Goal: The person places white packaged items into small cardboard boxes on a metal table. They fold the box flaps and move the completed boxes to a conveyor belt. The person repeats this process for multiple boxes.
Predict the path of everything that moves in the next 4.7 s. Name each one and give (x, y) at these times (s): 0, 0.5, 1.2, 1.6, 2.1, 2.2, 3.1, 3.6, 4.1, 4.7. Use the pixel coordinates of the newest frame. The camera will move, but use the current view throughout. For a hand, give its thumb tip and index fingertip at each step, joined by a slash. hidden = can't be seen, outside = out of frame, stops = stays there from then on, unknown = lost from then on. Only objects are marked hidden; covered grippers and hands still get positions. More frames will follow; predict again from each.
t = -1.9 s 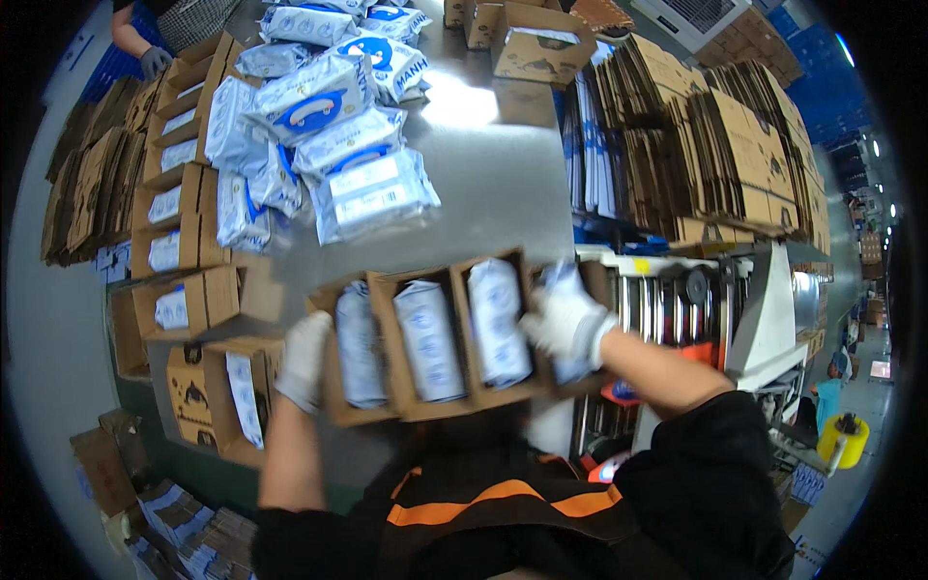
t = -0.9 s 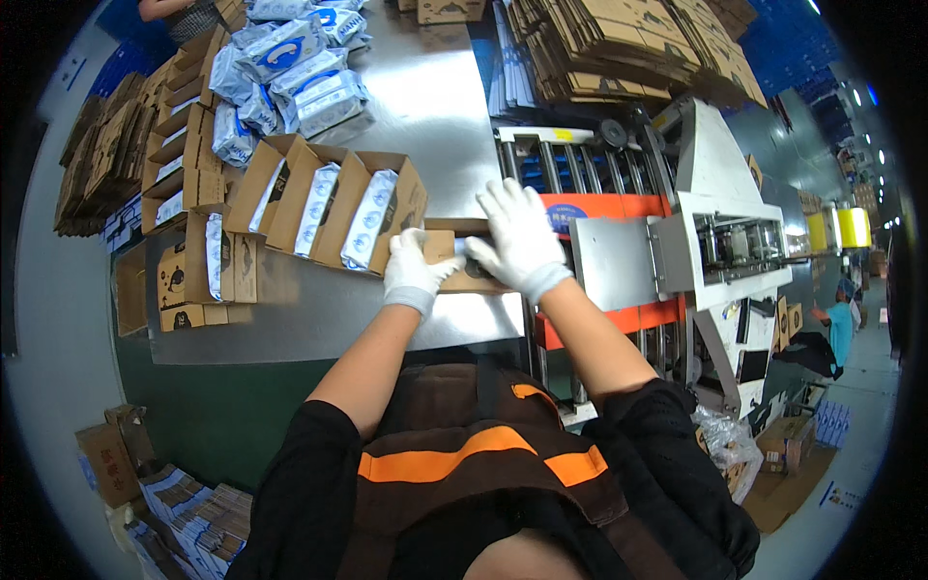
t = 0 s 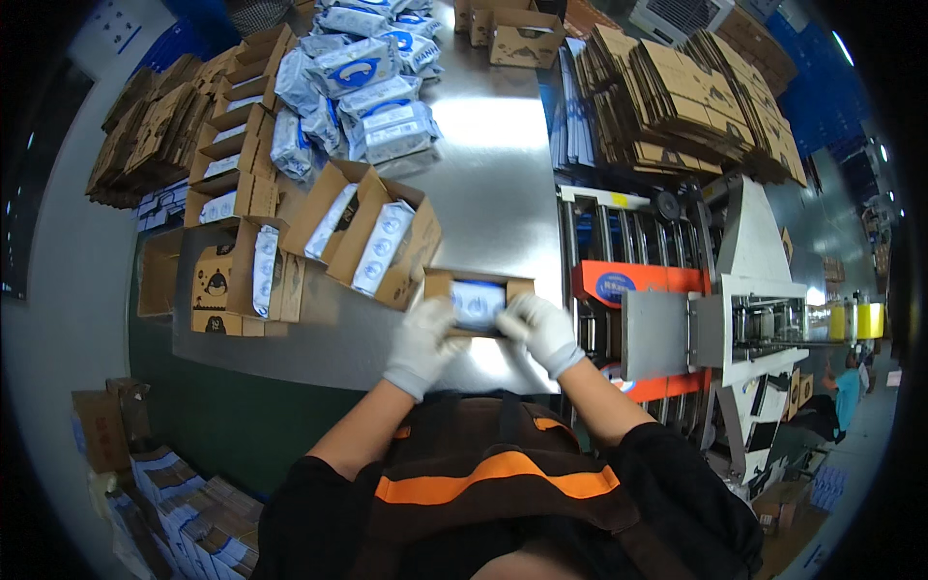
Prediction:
small cardboard box with wipes pack: (477, 303) (480, 300) (599, 333) hidden hidden hidden hidden hidden hidden hidden
small cardboard box with wipes pack: (383, 244) (383, 244) (418, 261) (429, 276) (540, 332) (566, 340) hidden hidden hidden hidden
small cardboard box with wipes pack: (328, 215) (328, 215) (328, 215) (328, 215) (328, 215) (328, 215) (411, 293) (493, 316) (575, 332) hidden
small cardboard box with wipes pack: (267, 270) (267, 270) (267, 270) (267, 270) (267, 270) (267, 270) (267, 270) (267, 270) (267, 270) (340, 300)
left hand: (469, 342)/(453, 312) (468, 309)/(430, 289) (421, 310)/(412, 293) (416, 284)/(393, 257) (521, 346)/(486, 308) (554, 355)/(526, 318) (418, 311)/(418, 301) (477, 335)/(438, 296) (418, 273)/(402, 223) (353, 344)/(351, 324)
right hand: (501, 317)/(511, 311) (487, 339)/(503, 297) (509, 289)/(527, 251) (445, 276)/(448, 260) (542, 355)/(554, 314) (569, 350)/(584, 315) (434, 322)/(429, 315) (481, 362)/(501, 308) (561, 368)/(569, 336) (367, 337)/(369, 325)

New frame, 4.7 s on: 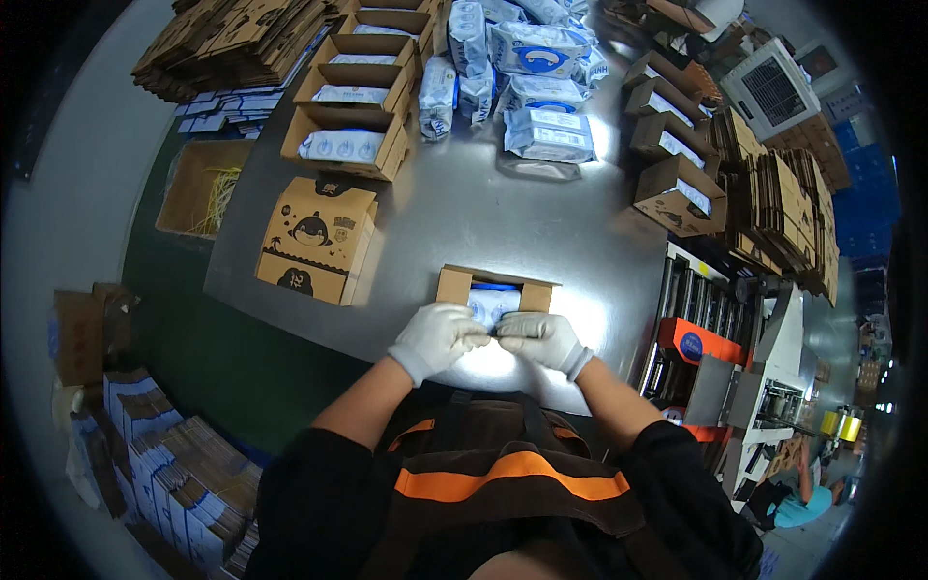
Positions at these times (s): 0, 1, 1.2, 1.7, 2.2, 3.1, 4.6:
small cardboard box with wipes pack: (493, 302) (685, 382) (678, 385) hidden hidden hidden hidden
small cardboard box with wipes pack: (316, 241) (316, 241) (316, 241) (332, 255) (483, 300) (664, 374) hidden
small cardboard box with wipes pack: (392, 4) (392, 4) (392, 4) (392, 4) (392, 4) (392, 4) (623, 324)
small cardboard box with wipes pack: (383, 29) (383, 29) (383, 29) (383, 29) (383, 29) (383, 29) (568, 293)
small cardboard box with wipes pack: (365, 58) (365, 58) (365, 58) (365, 58) (365, 58) (365, 58) (524, 252)
small cardboard box with wipes pack: (345, 142) (345, 142) (345, 142) (345, 142) (345, 142) (345, 142) (475, 217)
left hand: (486, 349)/(479, 324) (613, 361)/(609, 345) (382, 293)/(368, 286) (341, 292)/(316, 278) (465, 344)/(456, 322) (639, 377)/(625, 349) (464, 207)/(463, 202)
right hand: (504, 345)/(502, 331) (634, 393)/(642, 372) (574, 347)/(573, 322) (379, 263)/(394, 267) (500, 331)/(509, 321) (660, 385)/(671, 368) (561, 327)/(577, 331)

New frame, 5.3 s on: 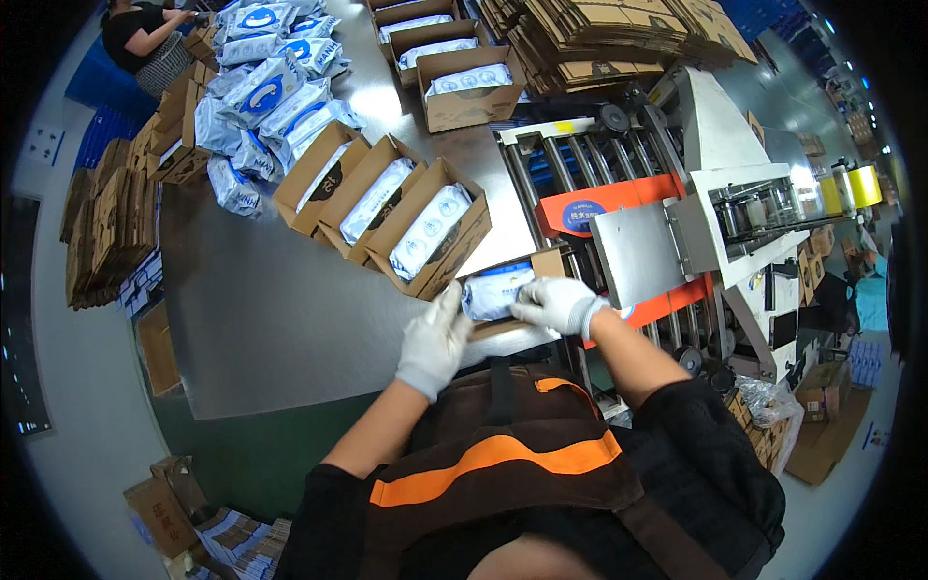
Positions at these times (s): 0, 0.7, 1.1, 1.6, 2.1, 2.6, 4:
small cardboard box with wipes pack: (505, 290) (528, 280) (589, 256) hidden hidden hidden hidden
small cardboard box with wipes pack: (429, 232) (429, 232) (443, 229) (464, 267) (469, 289) (529, 276) hidden
small cardboard box with wipes pack: (373, 200) (373, 200) (373, 200) (373, 200) (373, 200) (373, 200) (409, 296)
left hand: (478, 323)/(457, 285) (502, 302)/(474, 303) (479, 248)/(452, 214) (462, 307)/(457, 295) (445, 294)/(416, 266) (519, 289)/(508, 267) (380, 316)/(372, 288)
right hand: (514, 310)/(530, 304) (498, 325)/(505, 274) (549, 303)/(554, 265) (488, 317)/(485, 296) (475, 292)/(486, 242) (545, 289)/(550, 262) (421, 314)/(439, 313)

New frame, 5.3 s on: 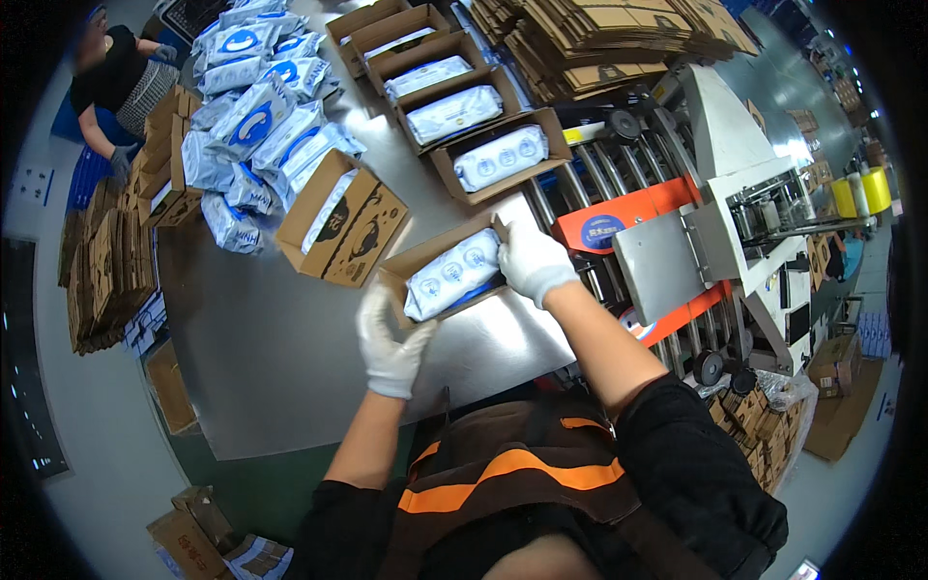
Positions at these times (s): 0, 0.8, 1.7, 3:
small cardboard box with wipes pack: (342, 220) (342, 220) (335, 246) hidden
small cardboard box with wipes pack: (447, 273) (549, 308) hidden hidden
left hand: (443, 322)/(424, 296) (519, 325)/(485, 287) (352, 271)/(346, 262) (435, 171)/(424, 168)
right hand: (503, 251)/(513, 243) (544, 335)/(549, 290) (372, 272)/(380, 266) (534, 149)/(545, 133)

